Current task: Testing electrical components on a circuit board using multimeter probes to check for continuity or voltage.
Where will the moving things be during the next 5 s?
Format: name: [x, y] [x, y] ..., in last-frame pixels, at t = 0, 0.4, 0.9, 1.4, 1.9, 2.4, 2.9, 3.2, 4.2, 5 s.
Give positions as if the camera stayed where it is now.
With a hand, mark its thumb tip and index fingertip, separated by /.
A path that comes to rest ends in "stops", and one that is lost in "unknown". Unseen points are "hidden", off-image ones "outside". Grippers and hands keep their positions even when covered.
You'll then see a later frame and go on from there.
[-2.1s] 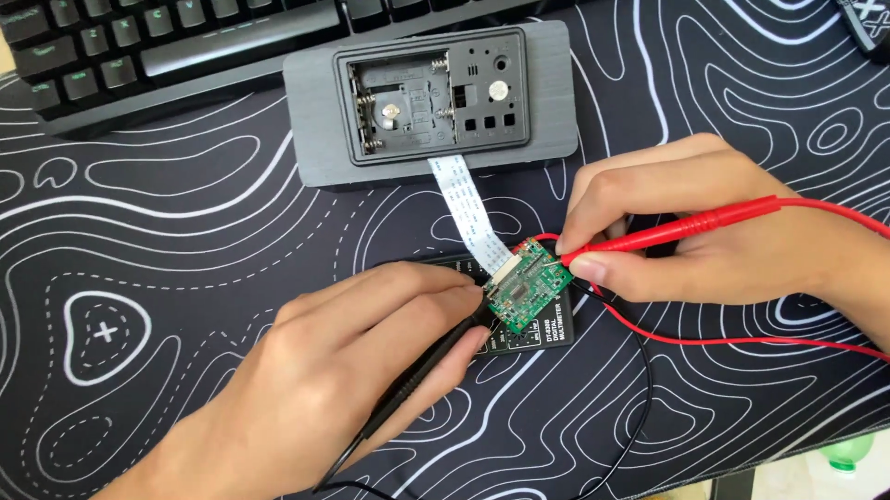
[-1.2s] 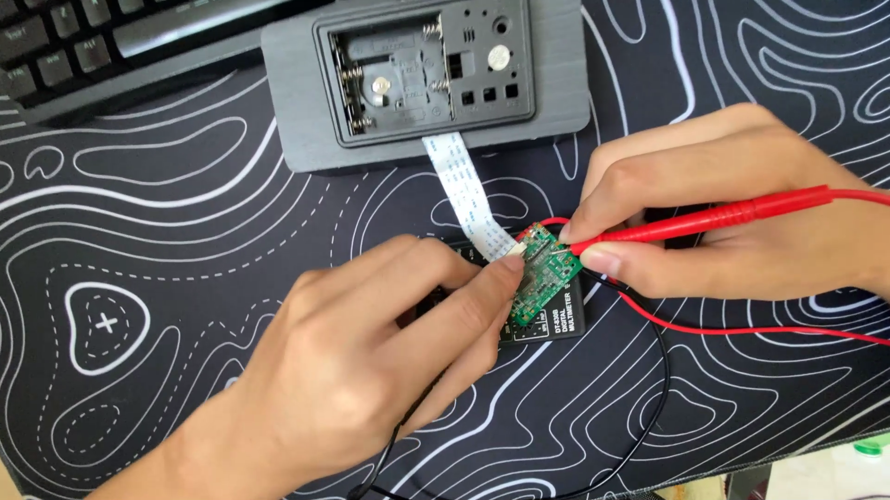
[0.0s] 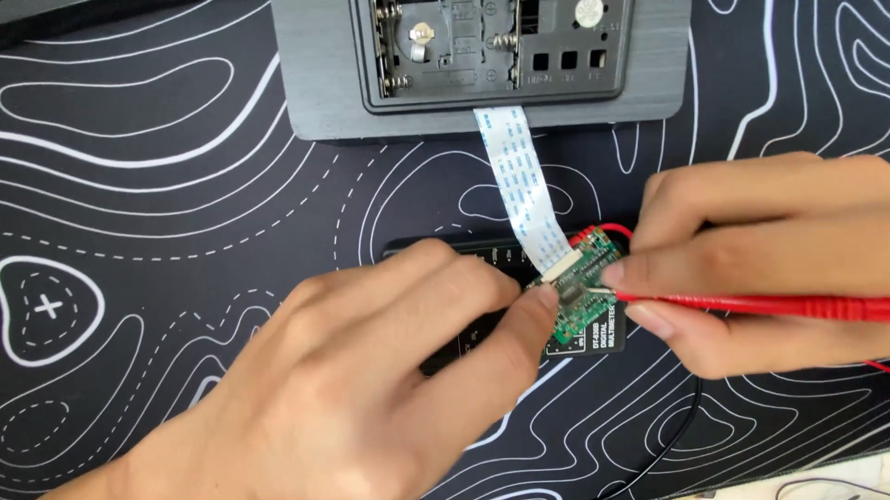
red multimeter probe: [772, 304] [766, 304] [769, 294] [766, 289] [764, 286] [765, 282] [772, 297] [771, 293] [777, 305] [771, 322]
left hand: [544, 402]/[533, 309] [541, 330]/[526, 322] [529, 317]/[525, 309] [535, 317]/[538, 302] [525, 309]/[537, 293] [534, 303]/[526, 305] [536, 300]/[532, 298] [536, 301]/[533, 292] [562, 302]/[537, 311] [559, 293]/[540, 298]
right hand: [632, 313]/[599, 289] [624, 301]/[603, 291] [633, 301]/[617, 296] [624, 289]/[616, 290] [618, 290]/[610, 284] [623, 290]/[613, 279] [625, 290]/[624, 294] [621, 294]/[624, 289] [630, 274]/[631, 290] [617, 291]/[622, 303]

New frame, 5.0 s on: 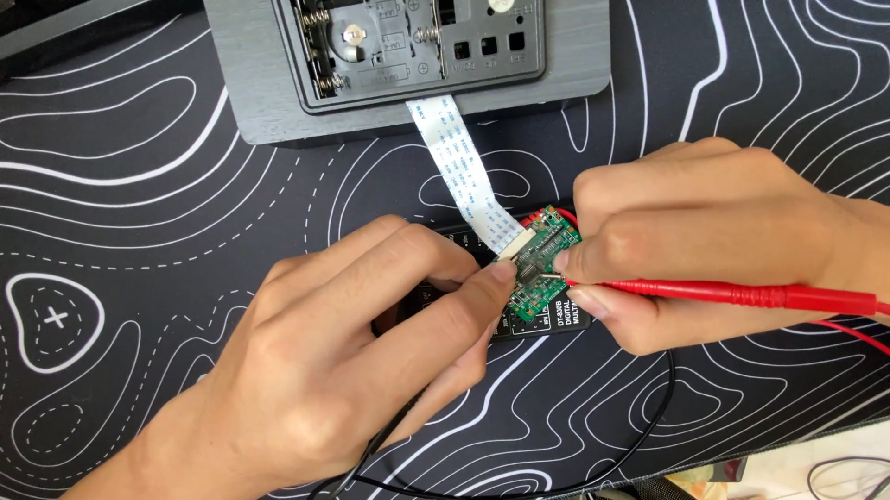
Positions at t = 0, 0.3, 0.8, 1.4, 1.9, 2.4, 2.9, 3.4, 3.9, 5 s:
red multimeter probe: [720, 293] [719, 292] [694, 291] [684, 231] [681, 233] [683, 229] [674, 214] [668, 221] [681, 227] [681, 232]
black multimeter probe: [400, 411] [405, 405] [405, 393] [410, 390] [408, 392] [403, 394] [396, 395] [402, 391] stops
left hand: [499, 277]/[484, 283] [501, 288]/[481, 295] [499, 307]/[471, 321] [492, 311]/[479, 324] [492, 313]/[474, 329] [484, 327]/[491, 307] [487, 327]/[485, 317] [486, 322]/[494, 307] [490, 329]/[493, 319] [494, 336]/[501, 315]
right hand: [572, 272]/[578, 284] [563, 288]/[582, 290] [559, 301]/[581, 294] [579, 300]/[598, 272] [583, 293]/[593, 267] [573, 284]/[607, 271] [576, 282]/[578, 251] [586, 271]/[570, 258] [588, 276]/[574, 268] [592, 275]/[578, 265]

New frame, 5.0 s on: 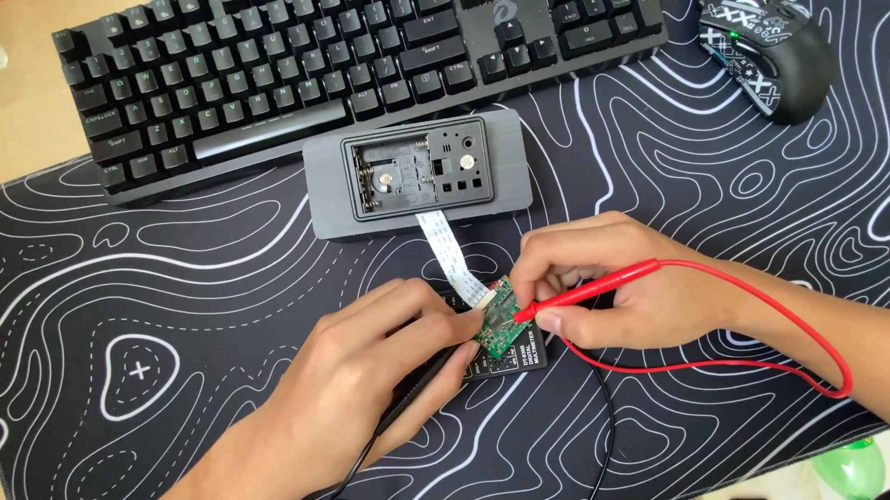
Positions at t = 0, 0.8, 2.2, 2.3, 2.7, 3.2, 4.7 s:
left hand: [472, 348]/[477, 337] [472, 348]/[479, 330] [471, 349]/[480, 326] [474, 346]/[484, 328] [473, 346]/[486, 321] [465, 355]/[490, 325] [468, 363]/[475, 344]

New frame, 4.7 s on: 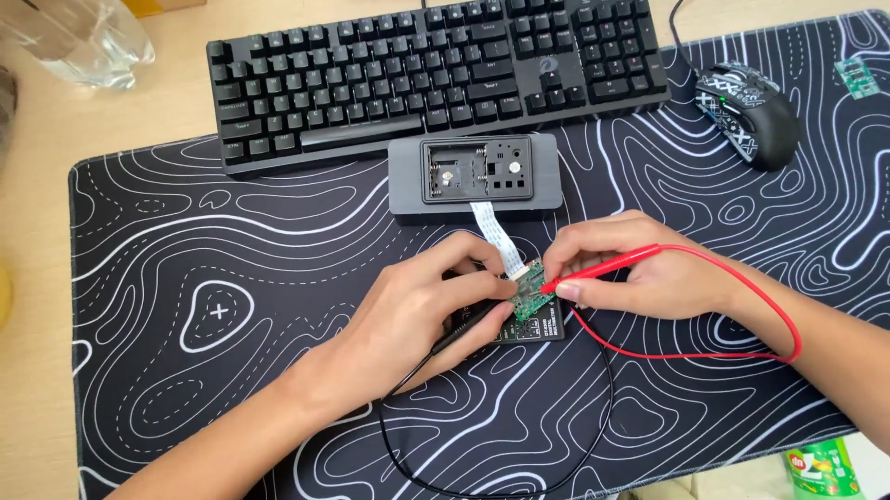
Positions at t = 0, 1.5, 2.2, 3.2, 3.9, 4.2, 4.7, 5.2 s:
red multimeter probe: [601, 268] [801, 99] [781, 104] [783, 100] stops
black multimeter probe: [466, 325] [467, 345] [469, 347] [473, 348] [473, 353] stops
black patterned computer mouse: [747, 115] [746, 107] [736, 117] [735, 105] [741, 93] stops
left hand: [509, 309]/[514, 298] [519, 326]/[524, 314] [516, 323]/[522, 317] [519, 327]/[530, 309] [521, 329]/[529, 315] stops
right hand: [559, 290]/[549, 287] [722, 123]/[748, 64] [714, 141]/[728, 91] [715, 130]/[733, 82] [717, 112]/[736, 69] [715, 118]/[747, 60] [722, 113]/[740, 68] [726, 110]/[740, 70]

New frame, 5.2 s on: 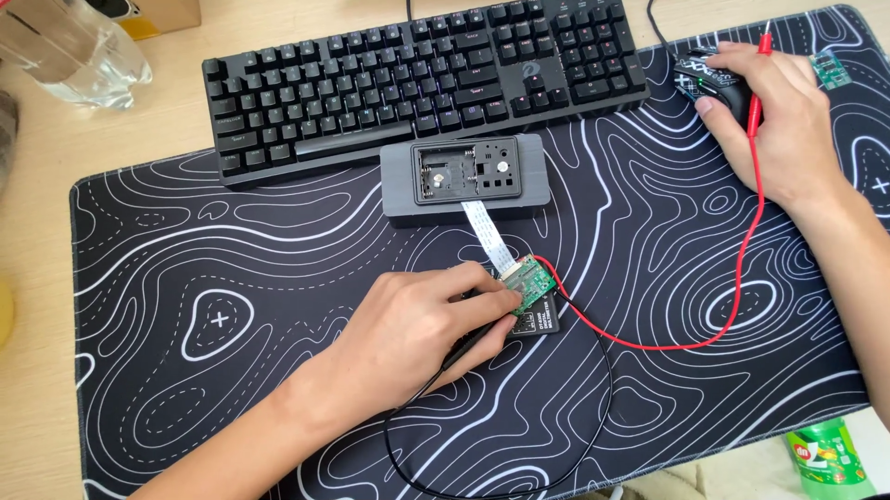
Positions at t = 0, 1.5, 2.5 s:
black multimeter probe: [467, 343] [470, 347] [460, 327]
black patterned computer mouse: [715, 87] [714, 98] [707, 128]
right hand: [703, 101]/[713, 62] [705, 112]/[719, 74] [735, 119]/[697, 124]

